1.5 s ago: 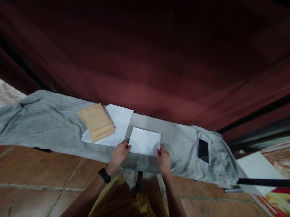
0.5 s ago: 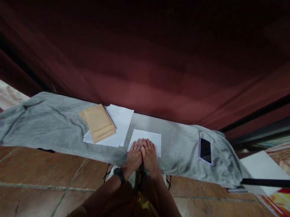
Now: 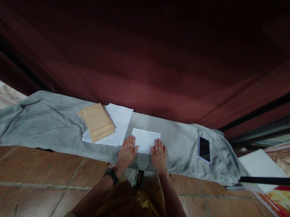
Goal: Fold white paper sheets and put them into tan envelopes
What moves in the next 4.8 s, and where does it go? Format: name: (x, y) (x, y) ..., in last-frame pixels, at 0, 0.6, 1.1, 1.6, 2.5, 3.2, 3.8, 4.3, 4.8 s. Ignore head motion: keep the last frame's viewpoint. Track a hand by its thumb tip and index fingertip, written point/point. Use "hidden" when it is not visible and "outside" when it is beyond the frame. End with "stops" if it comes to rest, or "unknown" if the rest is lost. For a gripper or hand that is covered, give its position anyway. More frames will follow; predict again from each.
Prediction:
left hand: (136, 147)/(135, 138) (149, 143)/(149, 134) (144, 140)/(146, 133) (140, 137)/(137, 130) (146, 145)/(147, 137) (140, 140)/(137, 132) (146, 145)/(144, 136) (140, 144)/(137, 135) (140, 144)/(137, 135)
right hand: (153, 149)/(156, 141) (155, 148)/(157, 141) (147, 139)/(148, 133) (155, 140)/(159, 134) (151, 140)/(152, 133) (154, 141)/(158, 135) (155, 142)/(159, 135) (154, 142)/(157, 135) (150, 145)/(152, 137)

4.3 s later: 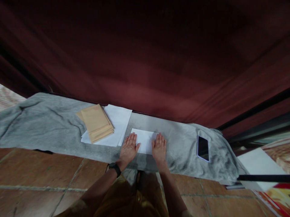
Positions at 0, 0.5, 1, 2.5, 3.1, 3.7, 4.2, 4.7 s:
left hand: (139, 144)/(136, 135) (139, 144)/(136, 135) (149, 142)/(149, 135) (142, 141)/(138, 132) (139, 146)/(138, 137) (140, 151)/(138, 142) (137, 150)/(135, 140) (142, 143)/(142, 135)
right hand: (153, 142)/(156, 135) (149, 145)/(150, 137) (152, 145)/(154, 137) (153, 140)/(157, 133) (153, 143)/(156, 136) (150, 149)/(153, 141) (156, 149)/(161, 141) (149, 140)/(151, 134)

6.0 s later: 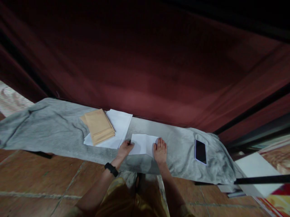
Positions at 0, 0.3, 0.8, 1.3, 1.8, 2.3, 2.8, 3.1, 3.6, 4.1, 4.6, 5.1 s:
folded white paper sheet: (144, 145) (145, 143) (154, 139) (146, 146) stops
left hand: (133, 145)/(132, 147) (136, 142)/(133, 145) (140, 140)/(136, 138) (134, 147)/(133, 135) (139, 152)/(142, 143) (141, 154)/(140, 144) (139, 157)/(138, 145) (138, 157)/(138, 146) (135, 155)/(137, 148) (141, 148)/(144, 141) (140, 144)/(139, 136) (142, 144)/(139, 137)
right hand: (156, 145)/(158, 139) (153, 148)/(155, 140) (160, 142)/(156, 140) (159, 154)/(162, 147) (154, 154)/(155, 147) (147, 154)/(150, 145) (153, 156)/(158, 148) (154, 157)/(158, 149) (154, 158)/(159, 150) (145, 146)/(145, 139) (148, 145)/(151, 138) (152, 147)/(156, 139)

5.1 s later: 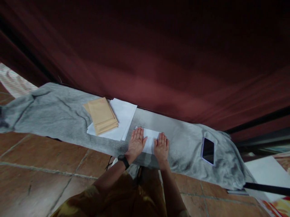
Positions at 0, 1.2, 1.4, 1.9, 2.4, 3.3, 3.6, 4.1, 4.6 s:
left hand: (146, 138)/(142, 130) (146, 144)/(149, 136) (147, 144)/(149, 136) (145, 143)/(143, 134) (139, 145)/(138, 135) (144, 151)/(144, 141) (141, 151)/(141, 141) (137, 150)/(141, 144) (139, 150)/(143, 143)
right hand: (156, 141)/(161, 134) (149, 145)/(150, 136) (150, 145)/(153, 137) (156, 146)/(160, 138) (161, 148)/(165, 141) (149, 149)/(153, 141) (155, 151)/(160, 142) (157, 153)/(163, 145) (156, 151)/(161, 142)

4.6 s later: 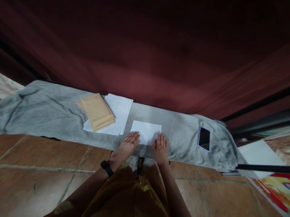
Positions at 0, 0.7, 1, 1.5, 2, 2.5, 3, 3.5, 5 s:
left hand: (137, 143)/(141, 136) (145, 133)/(145, 125) (141, 132)/(139, 123) (146, 133)/(145, 124) (145, 134)/(147, 126) (145, 134)/(147, 127) (147, 134)/(146, 126) (142, 131)/(138, 123) (138, 144)/(136, 134)
right hand: (154, 143)/(159, 134) (149, 132)/(152, 125) (153, 132)/(158, 125) (154, 133)/(159, 126) (147, 131)/(148, 125) (148, 132)/(149, 125) (151, 132)/(153, 125) (155, 133)/(160, 126) (156, 145)/(160, 136)

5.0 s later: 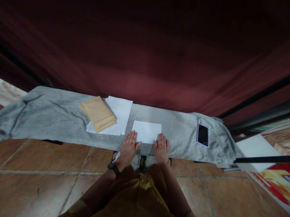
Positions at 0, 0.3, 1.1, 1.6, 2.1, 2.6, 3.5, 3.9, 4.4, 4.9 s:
left hand: (139, 143)/(137, 133) (137, 142)/(135, 133) (142, 149)/(142, 139) (138, 148)/(135, 137) (143, 145)/(144, 135) (142, 142)/(140, 133) (144, 139)/(144, 130) (143, 139)/(144, 130) (139, 137)/(137, 128) (141, 136)/(140, 127)
right hand: (156, 143)/(159, 135) (159, 144)/(162, 136) (147, 148)/(150, 139) (154, 148)/(158, 140) (149, 145)/(151, 136) (149, 142)/(152, 134) (148, 139)/(151, 131) (147, 139)/(149, 131) (153, 138)/(157, 131) (153, 137)/(158, 130)

